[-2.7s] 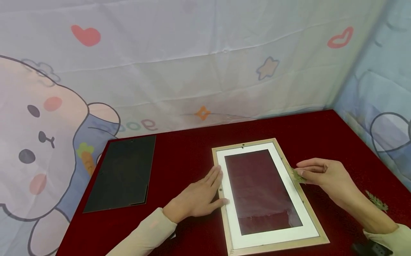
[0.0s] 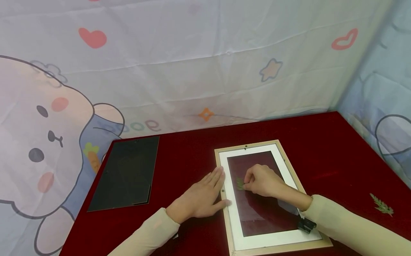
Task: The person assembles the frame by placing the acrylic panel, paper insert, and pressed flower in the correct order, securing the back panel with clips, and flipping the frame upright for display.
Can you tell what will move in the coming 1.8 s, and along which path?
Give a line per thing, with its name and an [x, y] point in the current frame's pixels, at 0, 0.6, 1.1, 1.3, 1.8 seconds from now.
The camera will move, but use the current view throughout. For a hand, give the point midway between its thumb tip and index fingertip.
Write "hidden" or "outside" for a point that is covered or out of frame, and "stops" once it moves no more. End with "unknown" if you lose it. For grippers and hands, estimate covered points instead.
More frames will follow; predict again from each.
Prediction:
right hand: [241, 183] [235, 181] [238, 174] [251, 167] [288, 169]

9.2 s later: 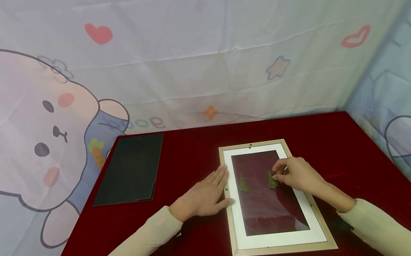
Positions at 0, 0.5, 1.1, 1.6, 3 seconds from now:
right hand: [267, 174] [270, 187] [270, 186] [269, 187] [267, 157]

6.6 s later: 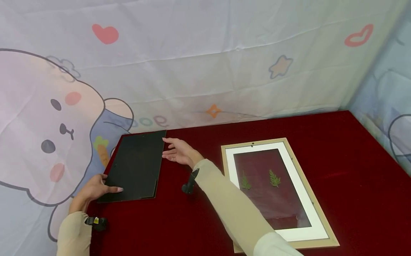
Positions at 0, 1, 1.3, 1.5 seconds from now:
black frame back panel: hidden [139, 165] [142, 164] [147, 162]

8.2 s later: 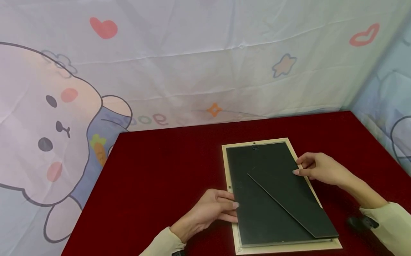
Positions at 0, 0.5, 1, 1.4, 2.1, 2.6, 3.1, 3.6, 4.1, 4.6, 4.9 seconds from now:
left hand: [234, 196] [234, 197] [234, 197] [233, 199] [245, 218] stops
right hand: [288, 166] [295, 183] [298, 210] [298, 212] [302, 215] [300, 214] [302, 214] [301, 214] [296, 216] [292, 216] [293, 216]

